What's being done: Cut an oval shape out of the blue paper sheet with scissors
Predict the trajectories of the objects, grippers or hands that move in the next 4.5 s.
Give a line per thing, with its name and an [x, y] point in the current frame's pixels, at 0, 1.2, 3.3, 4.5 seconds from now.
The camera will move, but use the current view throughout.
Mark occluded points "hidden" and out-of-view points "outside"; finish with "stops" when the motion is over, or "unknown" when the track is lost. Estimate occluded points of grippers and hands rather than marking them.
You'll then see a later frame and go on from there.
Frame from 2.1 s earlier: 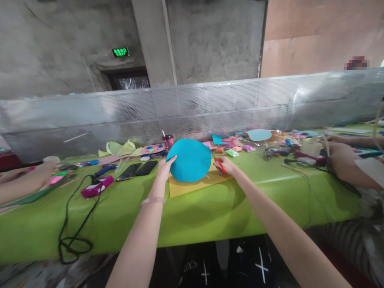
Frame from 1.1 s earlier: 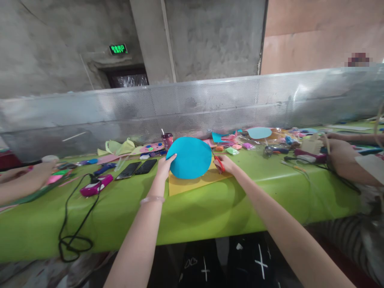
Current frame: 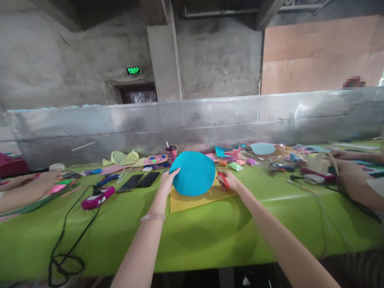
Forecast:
blue paper oval: [193, 174] hidden [189, 167] [195, 166]

